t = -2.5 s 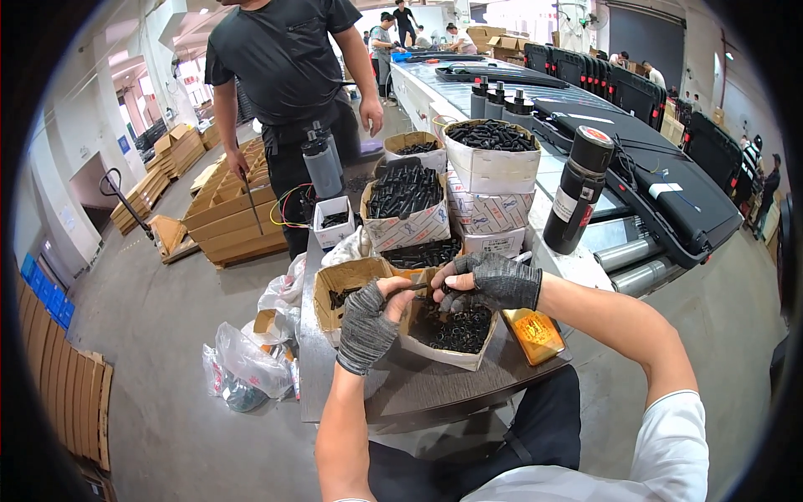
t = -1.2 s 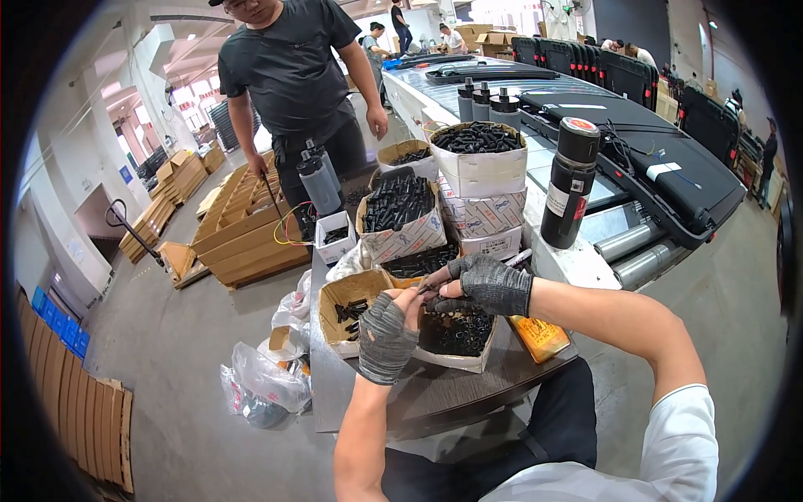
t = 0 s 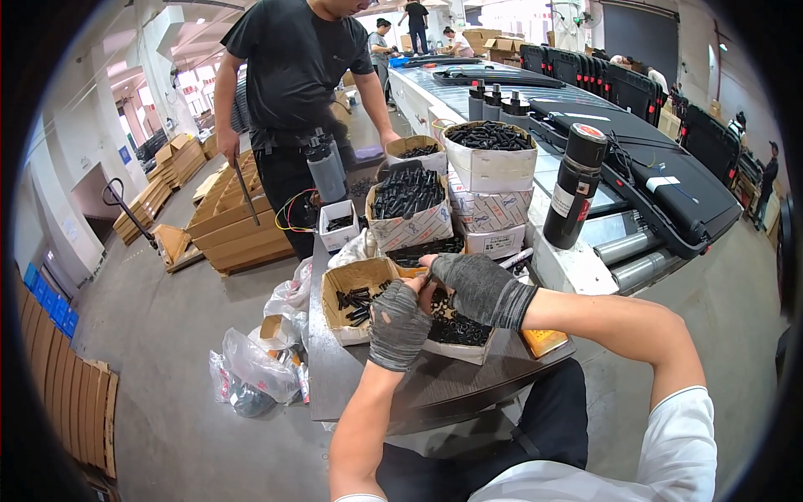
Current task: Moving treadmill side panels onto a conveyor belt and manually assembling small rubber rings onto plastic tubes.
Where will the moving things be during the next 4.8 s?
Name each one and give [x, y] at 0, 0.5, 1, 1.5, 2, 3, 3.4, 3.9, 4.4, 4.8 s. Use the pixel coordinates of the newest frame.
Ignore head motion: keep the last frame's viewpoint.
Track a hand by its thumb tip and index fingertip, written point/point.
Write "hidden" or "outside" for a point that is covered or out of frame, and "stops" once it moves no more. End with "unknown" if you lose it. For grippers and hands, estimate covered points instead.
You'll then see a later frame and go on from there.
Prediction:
bunch of black plastic tubes: [427, 277] [429, 273] [431, 274] [421, 275] [420, 277] [390, 264] [385, 263] [363, 269] [388, 272] [391, 270]
left hand: [427, 286]/[424, 281] [427, 283]/[420, 278] [430, 284]/[424, 283] [414, 275]/[410, 267] [411, 281]/[405, 270] [379, 266]/[383, 261] [383, 267]/[385, 262] [364, 273]/[365, 267] [386, 275]/[385, 271] [392, 276]/[392, 270]
right hand: [447, 279]/[424, 261] [445, 261]/[425, 252] [445, 264]/[431, 251] [443, 268]/[437, 250] [443, 270]/[437, 258] [433, 242]/[417, 249] [447, 270]/[429, 255] [471, 314]/[457, 311] [464, 324]/[460, 314] [462, 312]/[461, 303]

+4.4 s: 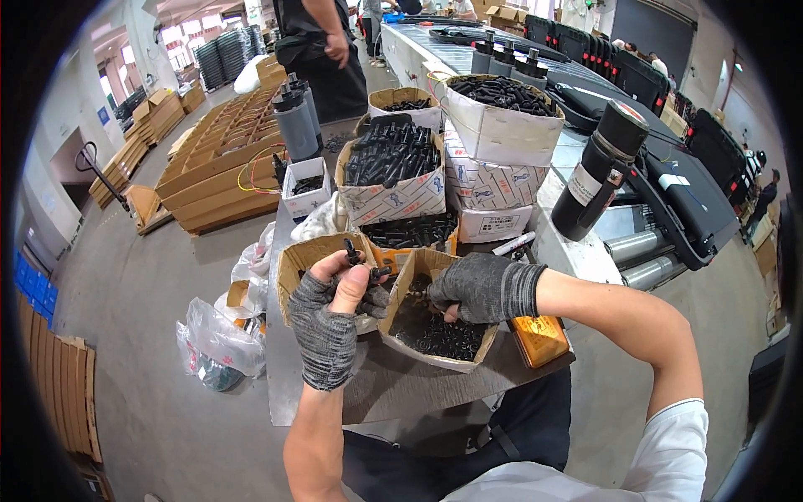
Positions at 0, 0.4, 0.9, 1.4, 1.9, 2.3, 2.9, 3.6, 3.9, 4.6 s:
bunch of black plastic tubes: [358, 260] [363, 257] [374, 260] [353, 250] [350, 249] [341, 245] [380, 258] [385, 128] [385, 136] hidden
left hand: [355, 265]/[355, 256] [364, 266]/[364, 255] [376, 270]/[369, 257] [358, 259]/[357, 249] [355, 260]/[353, 249] [348, 257]/[346, 248] [380, 271]/[379, 256] [414, 295]/[414, 281] [420, 300]/[422, 287] [330, 281]/[338, 259]
right hand: [450, 320]/[445, 306] [449, 309]/[448, 297] [428, 266]/[424, 269] [387, 258]/[386, 245] [376, 286]/[377, 257] [372, 281]/[368, 254] [392, 259]/[375, 238] [390, 120]/[383, 120] [385, 130]/[378, 131] [445, 294]/[430, 282]

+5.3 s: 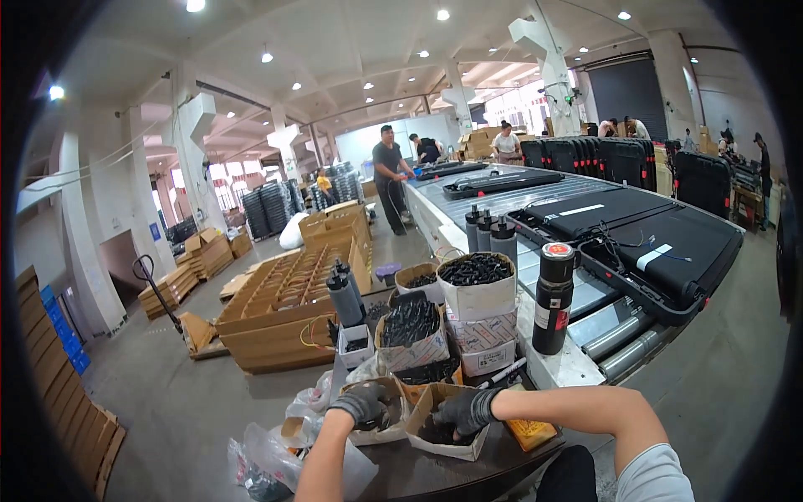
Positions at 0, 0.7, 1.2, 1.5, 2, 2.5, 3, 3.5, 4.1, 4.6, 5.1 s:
bunch of black plastic tubes: hidden hidden hidden hidden [412, 389] [422, 395] [418, 397] [415, 395] [415, 372] [388, 368] [398, 371]
left hand: [382, 405]/[383, 397] [389, 379]/[389, 372] [395, 380]/[397, 372] [401, 383]/[404, 373] [405, 389]/[406, 382] [419, 401]/[422, 392] [416, 404]/[421, 397] [423, 405]/[414, 388] [414, 378]/[413, 369] [385, 372]/[380, 363] [398, 373]/[395, 365]
right hand: [458, 438]/[435, 421] [453, 443]/[435, 434] [443, 443]/[438, 442] [439, 441]/[435, 440] [441, 436]/[434, 439] [435, 424]/[424, 425] [438, 434]/[432, 432] [424, 398]/[422, 390] [428, 373]/[428, 363] [462, 429]/[440, 425] [457, 427]/[454, 423]

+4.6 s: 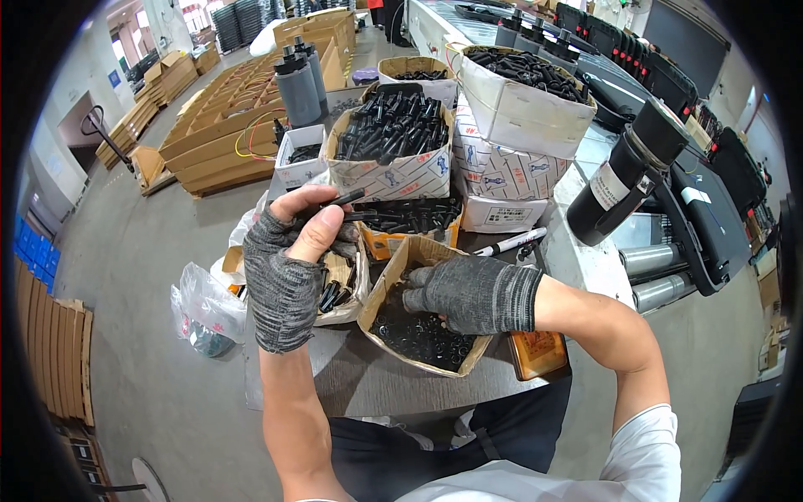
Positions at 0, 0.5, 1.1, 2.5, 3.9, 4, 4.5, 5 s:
bunch of black plastic tubes: [339, 202] [356, 209] [358, 212] [374, 209] [392, 213] [382, 211] [368, 205] [365, 203]
left hand: [332, 210]/[324, 191] [354, 215]/[352, 197] [361, 216]/[362, 197] [368, 210]/[369, 196] [373, 212]/[375, 201] [366, 213]/[368, 201] [350, 210]/[355, 199] [353, 213]/[353, 198]
right hand: [441, 315]/[410, 301] [434, 310]/[431, 303] [439, 305]/[429, 295] [441, 292]/[434, 280] [417, 213]/[405, 203] [409, 217]/[398, 202] [388, 214]/[381, 191] [378, 226]/[380, 207]

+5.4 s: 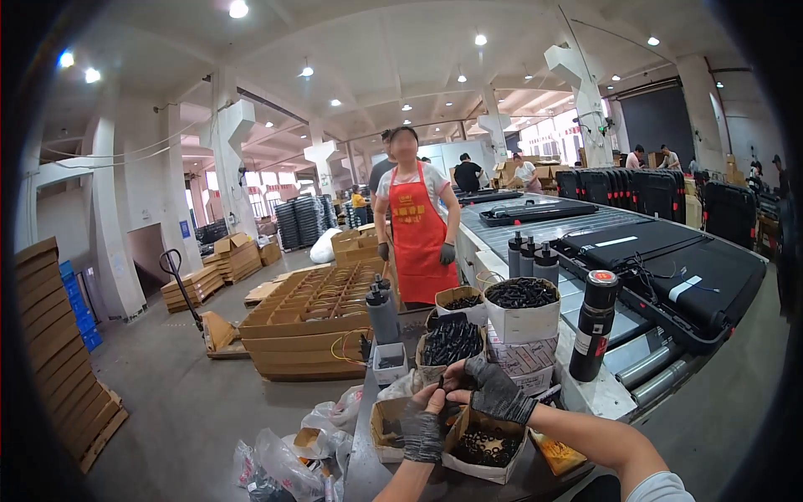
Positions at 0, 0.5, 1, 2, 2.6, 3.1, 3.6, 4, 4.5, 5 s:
bunch of black plastic tubes: [442, 383] [455, 388] [450, 389] [441, 384] [446, 384] [452, 388] [464, 391] [463, 387] [458, 382] [455, 385]
left hand: [439, 389]/[437, 383] [452, 396]/[454, 375] [449, 393]/[448, 380] [432, 388]/[433, 378] [439, 389]/[441, 378] [445, 393]/[447, 384] [451, 398]/[453, 389] stops
right hand: [453, 392]/[448, 374] [459, 390]/[456, 380] [458, 387]/[455, 380] [490, 443]/[479, 441] [489, 443]/[483, 435] [483, 446]/[481, 437] [482, 384]/[478, 379] [480, 376]/[475, 372] [468, 382]/[467, 377] [465, 388]/[464, 382]

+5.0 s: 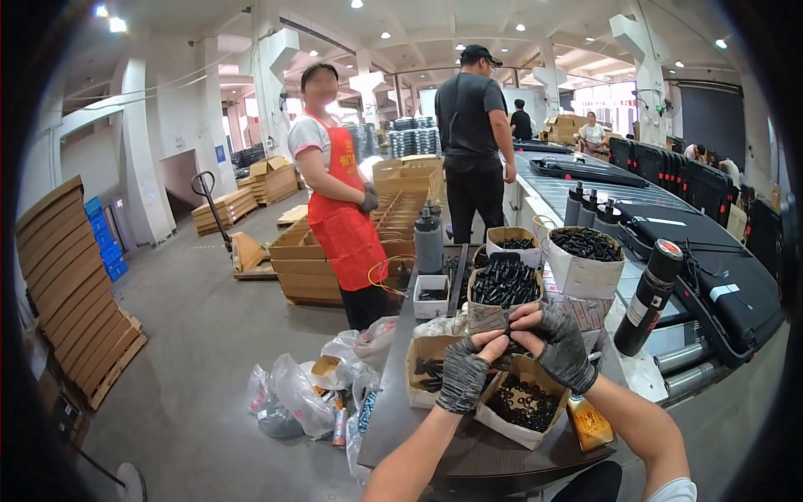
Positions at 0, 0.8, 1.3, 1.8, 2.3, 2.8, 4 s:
bunch of black plastic tubes: [507, 329] [507, 329] [505, 328] [520, 267] [505, 270] hidden hidden
left hand: [503, 338]/[506, 331] [500, 334]/[502, 322] [498, 336]/[497, 321] [413, 317]/[415, 308] [465, 333]/[468, 323] [457, 330]/[460, 319] [456, 374]/[457, 365]
right hand: [520, 335]/[520, 328] [515, 330]/[512, 317] [515, 330]/[507, 320] [525, 270]/[516, 264] [513, 263]/[505, 267] [509, 251]/[511, 252] [538, 401]/[522, 395]

